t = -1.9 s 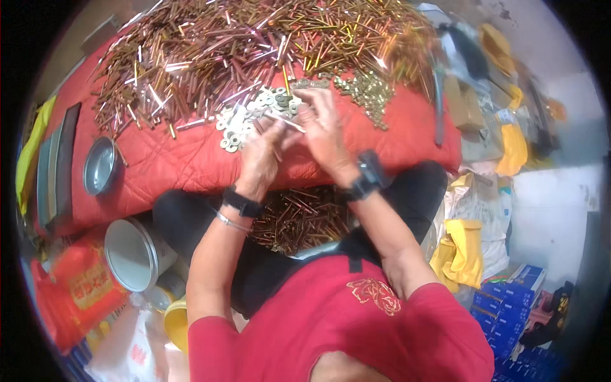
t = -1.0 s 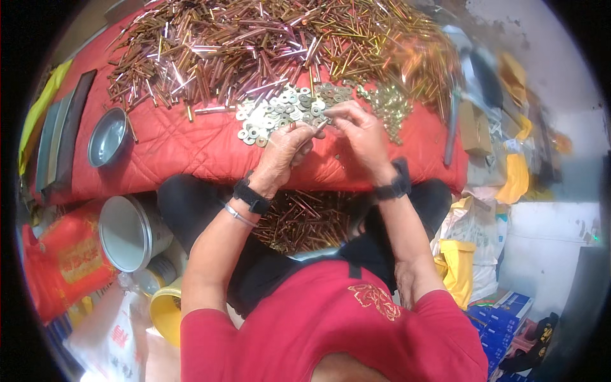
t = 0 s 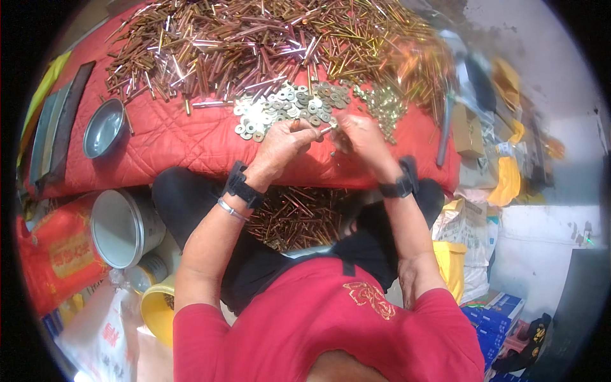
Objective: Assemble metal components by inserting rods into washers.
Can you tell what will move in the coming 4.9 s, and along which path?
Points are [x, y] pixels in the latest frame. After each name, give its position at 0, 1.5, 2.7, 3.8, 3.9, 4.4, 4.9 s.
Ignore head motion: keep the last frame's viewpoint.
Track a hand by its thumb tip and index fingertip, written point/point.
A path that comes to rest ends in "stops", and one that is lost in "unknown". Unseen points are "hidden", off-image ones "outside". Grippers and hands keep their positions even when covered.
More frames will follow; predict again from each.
copper-colored metal rod: [322, 132] [317, 131] [324, 151] hidden hidden hidden hidden
left hand: [318, 132]/[320, 139] [313, 131]/[316, 138] [329, 152]/[331, 159] [289, 104]/[294, 109] [281, 103]/[282, 114] [292, 108]/[293, 102] [289, 107]/[292, 102]
right hand: [338, 119]/[332, 135] [328, 120]/[328, 98] [345, 89]/[341, 79] [344, 124]/[346, 119] [347, 122]/[346, 119] [347, 117]/[346, 115] [326, 127]/[324, 121]

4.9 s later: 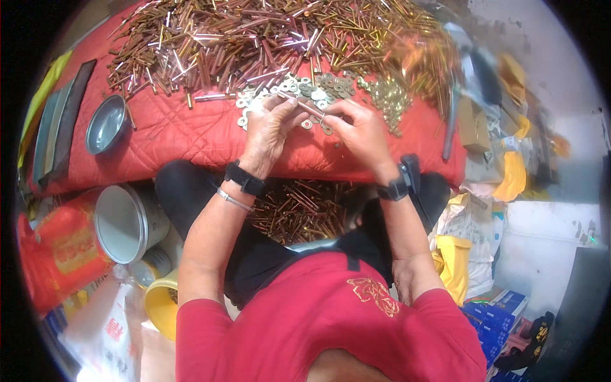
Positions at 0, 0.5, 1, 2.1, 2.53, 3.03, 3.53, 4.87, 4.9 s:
copper-colored metal rod: [303, 106] [297, 118] [304, 112] [320, 116] [323, 119] [321, 119] [321, 121] hidden hidden
left hand: [291, 99]/[293, 94] [293, 101]/[298, 102] [307, 112]/[311, 115] [321, 116]/[319, 121] [321, 121]/[321, 124] [318, 117]/[318, 122] [318, 119]/[319, 124] [264, 87]/[266, 77] [264, 89]/[266, 80]
right hand: [328, 119]/[326, 113] [342, 84]/[341, 82] [341, 102]/[336, 95] [332, 106]/[334, 111] [333, 101]/[331, 81] [331, 108]/[330, 86] [327, 110]/[327, 86] [354, 68]/[349, 64] [353, 68]/[349, 64]

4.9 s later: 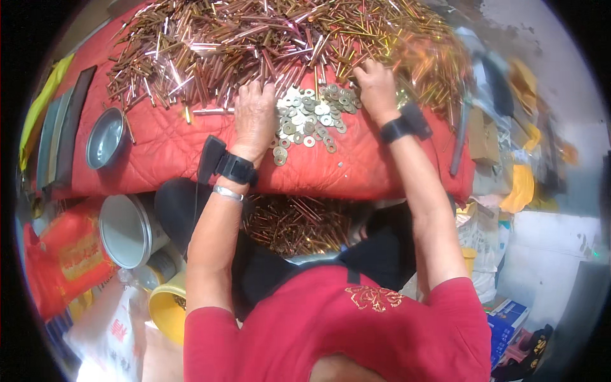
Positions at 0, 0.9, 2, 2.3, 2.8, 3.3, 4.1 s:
copper-colored metal rod: hidden [281, 107] [292, 126] [314, 127] [314, 130] [296, 129] [328, 129]
copper-colored metal rod: hidden [263, 85] hidden hidden hidden hidden [307, 113]
left hand: [267, 100]/[270, 90] [276, 90]/[281, 88] [294, 107]/[304, 108] [309, 123]/[316, 132] [290, 100]/[301, 107] [290, 113]/[301, 118] [318, 128]/[323, 134]
right hand: [362, 77]/[358, 73] [355, 130]/[356, 126] [350, 132]/[346, 126] [344, 128]/[336, 117] [335, 144]/[328, 138] [343, 99]/[339, 94] [345, 125]/[343, 116]

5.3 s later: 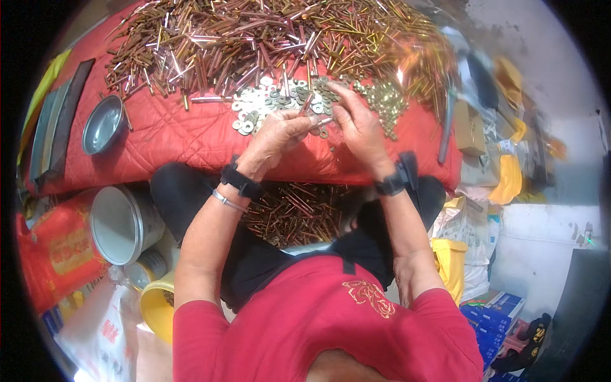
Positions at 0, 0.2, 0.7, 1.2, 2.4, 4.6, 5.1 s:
copper-colored metal rod: [305, 105] [304, 103] [303, 104] [301, 106] [317, 130] [296, 108] [303, 114]
left hand: [315, 118]/[317, 128] [311, 117]/[315, 127] [312, 116]/[314, 126] [311, 116]/[312, 127] [315, 140]/[315, 135] [292, 105]/[295, 99] [300, 113]/[302, 105]
right hand: [334, 110]/[332, 86] [337, 107]/[336, 83] [334, 110]/[333, 87] [329, 114]/[331, 90] [330, 78]/[341, 69] [339, 129]/[333, 121] [329, 94]/[324, 89]

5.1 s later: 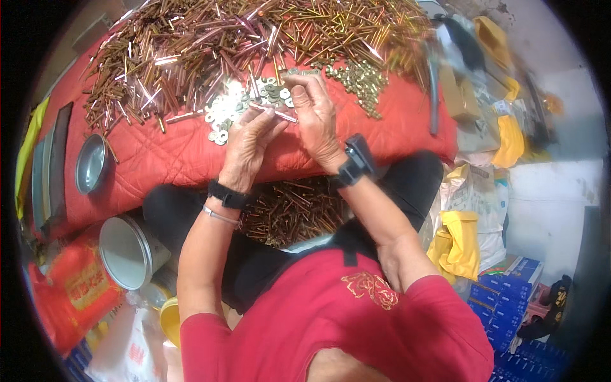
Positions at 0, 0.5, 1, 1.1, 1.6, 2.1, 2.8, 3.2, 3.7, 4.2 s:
copper-colored metal rod: [274, 113] [284, 105] [286, 109] [291, 111] [293, 109] [293, 112] [277, 91] [299, 109] [303, 111] [301, 117]
left hand: [272, 112]/[274, 103] [289, 114]/[288, 104] [291, 117]/[291, 109] [292, 118]/[290, 109] [294, 117]/[294, 108] [284, 124]/[288, 111] [269, 101]/[281, 102] [291, 117]/[296, 116] [293, 117]/[298, 119] [293, 120]/[298, 123]
right hand: [294, 88]/[289, 83] [307, 88]/[305, 82] [332, 79]/[331, 75] [332, 78]/[332, 73] [321, 98]/[319, 93] [289, 118]/[295, 111] [311, 99]/[302, 92] [316, 102]/[312, 93] [317, 104]/[317, 93] [315, 111]/[310, 102]

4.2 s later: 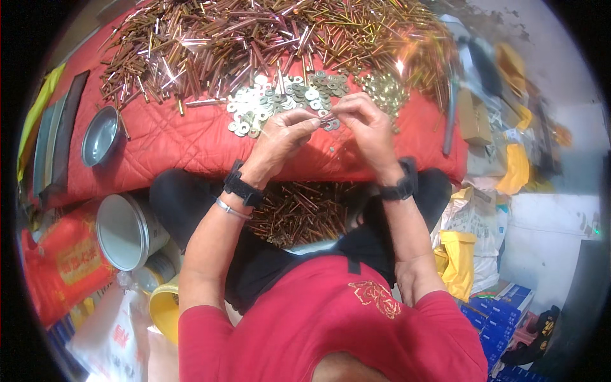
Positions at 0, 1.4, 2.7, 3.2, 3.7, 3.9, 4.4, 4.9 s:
copper-colored metal rod: [325, 119] [325, 125] [328, 138] hidden hidden hidden hidden hidden
copper-colored metal rod: hidden hidden hidden [236, 26] [237, 30] [230, 35] [210, 47] [286, 95]
gold threaded bolt: hidden hidden hidden hidden [366, 73] [354, 118] [328, 125] [334, 126]
left hand: [316, 122]/[320, 125] [319, 124]/[322, 131] [320, 135]/[322, 145] [221, 50]/[227, 38] [234, 51]/[237, 41] [236, 37]/[234, 29] [204, 37]/[212, 37] [277, 91]/[284, 85]
right hand: [339, 115]/[335, 106] [337, 114]/[335, 91] [336, 121]/[327, 108] [348, 68]/[344, 65] [367, 82]/[366, 72] [355, 125]/[352, 115] [335, 127]/[332, 126] [337, 128]/[331, 122]

